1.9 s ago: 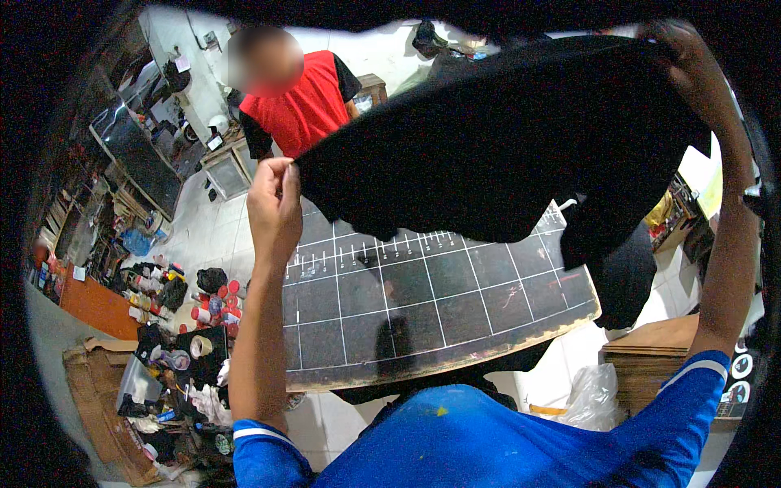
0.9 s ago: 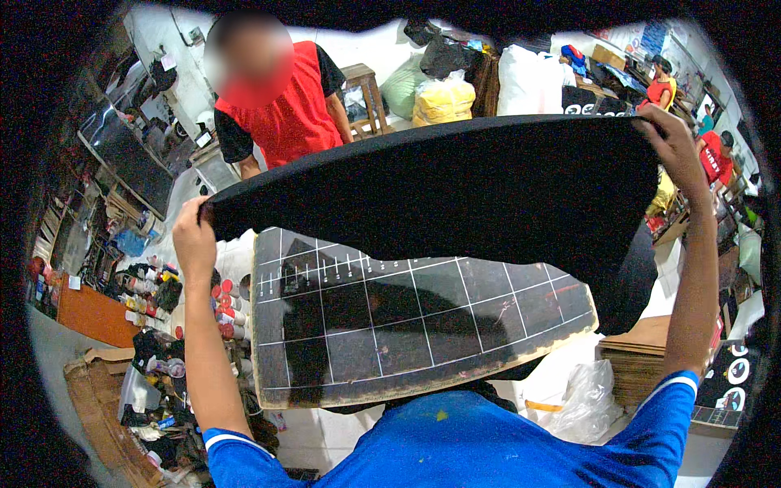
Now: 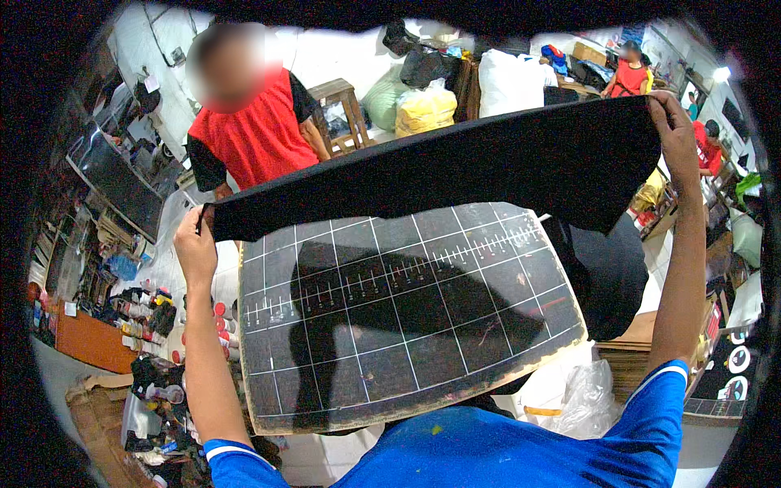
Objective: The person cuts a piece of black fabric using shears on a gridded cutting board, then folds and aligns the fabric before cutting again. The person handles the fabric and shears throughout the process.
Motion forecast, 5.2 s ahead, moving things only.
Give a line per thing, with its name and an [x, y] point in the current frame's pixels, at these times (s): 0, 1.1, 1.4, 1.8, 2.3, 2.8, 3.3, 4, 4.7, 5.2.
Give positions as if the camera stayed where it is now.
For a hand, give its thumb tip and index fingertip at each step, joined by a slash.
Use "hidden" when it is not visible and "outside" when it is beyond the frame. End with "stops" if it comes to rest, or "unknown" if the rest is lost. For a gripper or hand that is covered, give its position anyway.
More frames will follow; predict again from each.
black fabric piece: [458, 168] [527, 261] [412, 273] [403, 301] [408, 338] [454, 430] [484, 475] [443, 427] [414, 268] [409, 259]
left hand: [205, 210]/[204, 205] [220, 357]/[223, 358] [292, 450]/[295, 439] [358, 446]/[371, 429] [326, 462]/[327, 425] outside outside [319, 479]/[316, 453] [316, 181]/[319, 191] [327, 165]/[330, 172]
right hand: [649, 97]/[646, 96] [654, 54]/[654, 49] [405, 56]/[407, 48] [416, 395]/[419, 382] [452, 378]/[417, 376] [510, 484]/[508, 438] outside [605, 397]/[594, 389] [425, 165]/[428, 170] [418, 152]/[417, 157]

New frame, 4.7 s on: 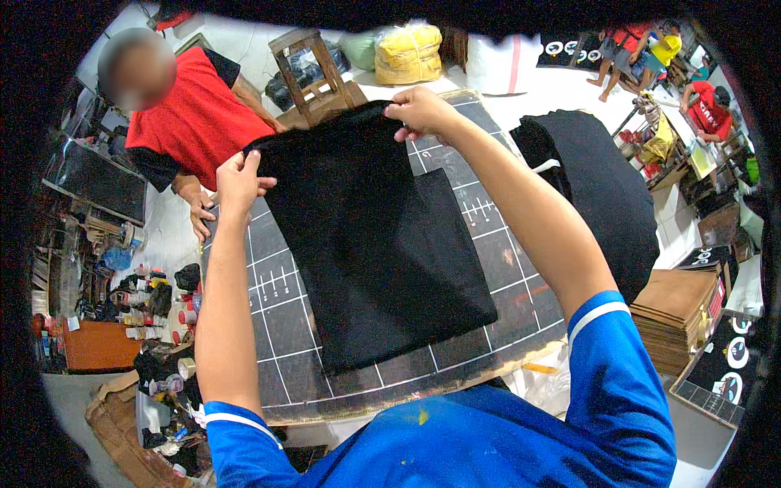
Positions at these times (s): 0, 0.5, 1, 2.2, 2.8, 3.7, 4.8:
black fabric piece: [378, 238] [376, 224] [376, 224] [376, 205] [380, 224] [374, 233] [382, 216]
left hand: [256, 152]/[262, 162] [270, 129]/[277, 134] [269, 121]/[278, 125] [374, 242]/[377, 210] [324, 302]/[319, 298] [322, 321]/[324, 332] [364, 284]/[359, 256]
right hand: [383, 113]/[388, 118] [378, 96]/[379, 102] [376, 89]/[378, 97] [389, 297]/[394, 241] [488, 286]/[488, 278] [485, 267]/[490, 282] [475, 279]/[474, 291]

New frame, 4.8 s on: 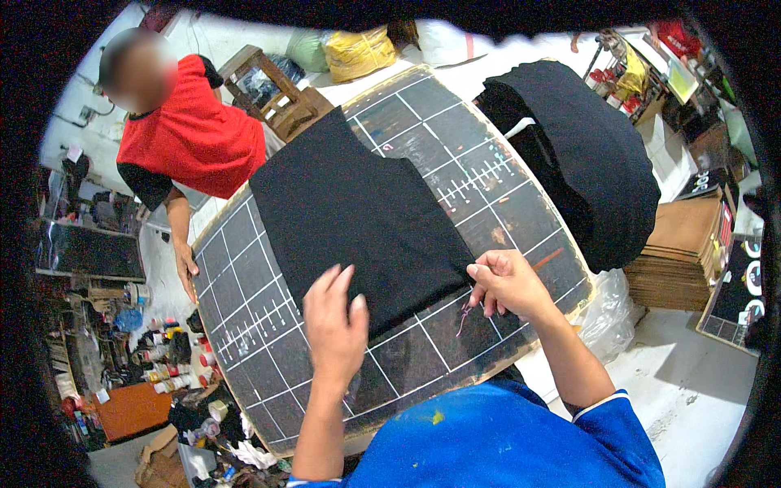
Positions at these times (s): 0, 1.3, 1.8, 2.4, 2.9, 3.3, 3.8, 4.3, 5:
black fabric piece: [356, 226] [360, 220] [350, 229] [351, 234] [341, 229] [344, 246] [373, 308] [359, 279] [359, 268]
left hand: [355, 299]/[343, 272] [434, 308]/[444, 252] [431, 330]/[421, 274] [390, 350]/[363, 313] [338, 332]/[339, 302] [320, 353]/[327, 333] [355, 425]/[361, 409] [319, 377]/[328, 368] [307, 342]/[315, 352]
right hand: [468, 267]/[471, 280] [478, 267]/[477, 278] [429, 313]/[429, 264] [476, 295]/[462, 278] [474, 261]/[459, 251] [486, 280]/[462, 266] [514, 371]/[497, 358] [473, 303]/[469, 296] [461, 267]/[469, 270]

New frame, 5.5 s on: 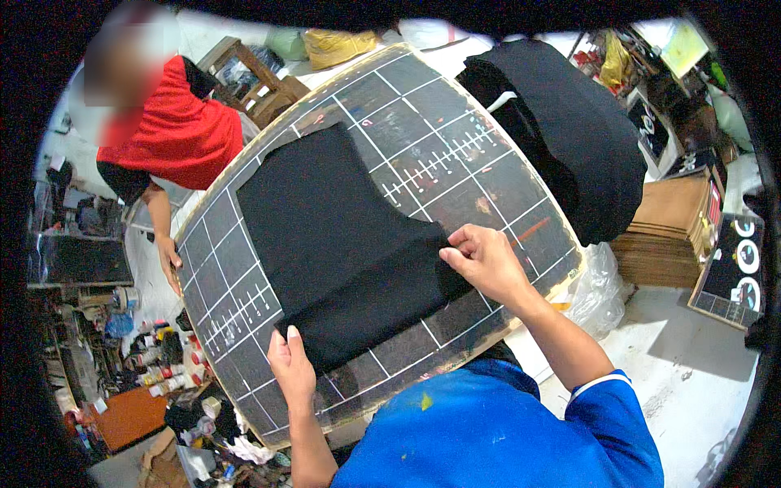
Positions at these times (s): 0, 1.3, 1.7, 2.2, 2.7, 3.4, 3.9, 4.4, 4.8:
left hand: [292, 326]/[300, 331] [438, 265]/[422, 220] [440, 282]/[417, 235] [453, 293]/[422, 245] [438, 280]/[411, 240] [449, 267]/[427, 226] [449, 322]/[456, 325] [454, 295]/[472, 291] [455, 283]/[474, 282]
right hand: [446, 254]/[454, 245] [588, 279]/[586, 278] [558, 260]/[558, 258] [521, 252]/[521, 238] [522, 265]/[521, 249] [517, 376]/[534, 382] [503, 365]/[513, 381] [501, 369]/[520, 381] [500, 371]/[518, 380]

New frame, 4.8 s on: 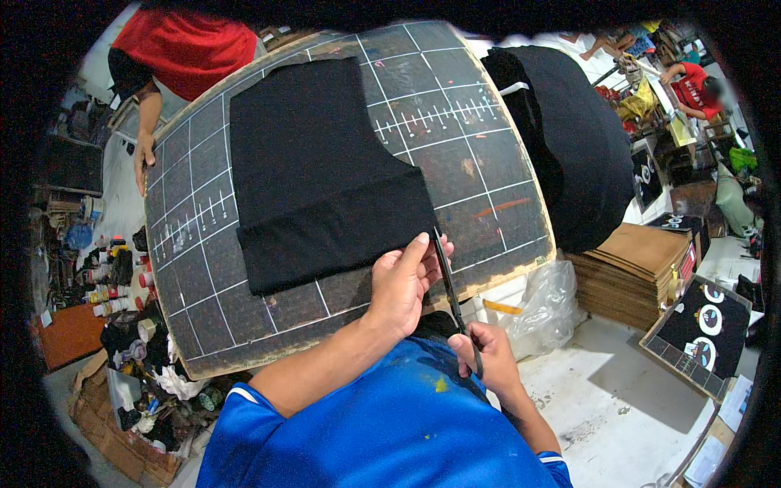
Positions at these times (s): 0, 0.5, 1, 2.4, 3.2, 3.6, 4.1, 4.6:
black-handled shears: [455, 305] [453, 304] [452, 295] [450, 292] [453, 289] stops
right hand: [447, 337]/[463, 354] [446, 337]/[461, 352] [443, 322]/[456, 338] [443, 318]/[455, 339] [445, 313]/[457, 336] [446, 311]/[457, 332] [444, 309]/[455, 334] [443, 302]/[455, 329]

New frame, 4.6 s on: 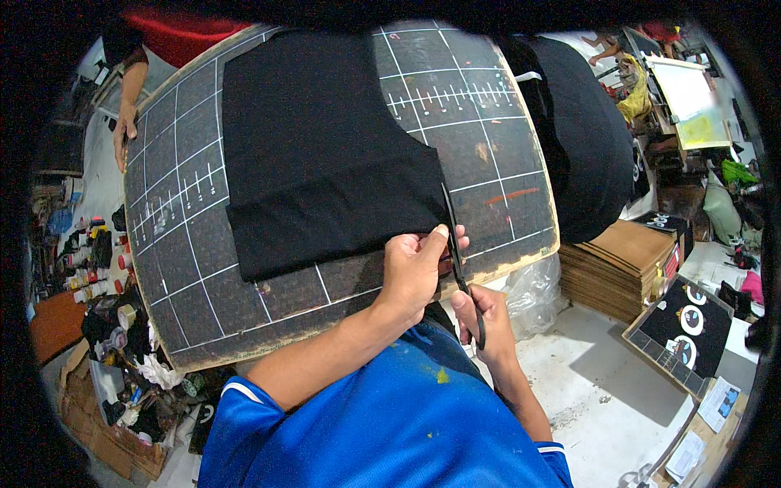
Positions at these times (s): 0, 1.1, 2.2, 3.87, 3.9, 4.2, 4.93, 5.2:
black-handled shears: [460, 271] [458, 269] [456, 263] [456, 258] [456, 259] [456, 258] [457, 253] [458, 251]
left hand: [444, 225]/[458, 232] [445, 225]/[459, 234] [441, 225]/[457, 233] [434, 247]/[435, 254] [428, 243]/[425, 240] [426, 191]/[422, 146] [433, 233]/[425, 165] [435, 236]/[425, 167]

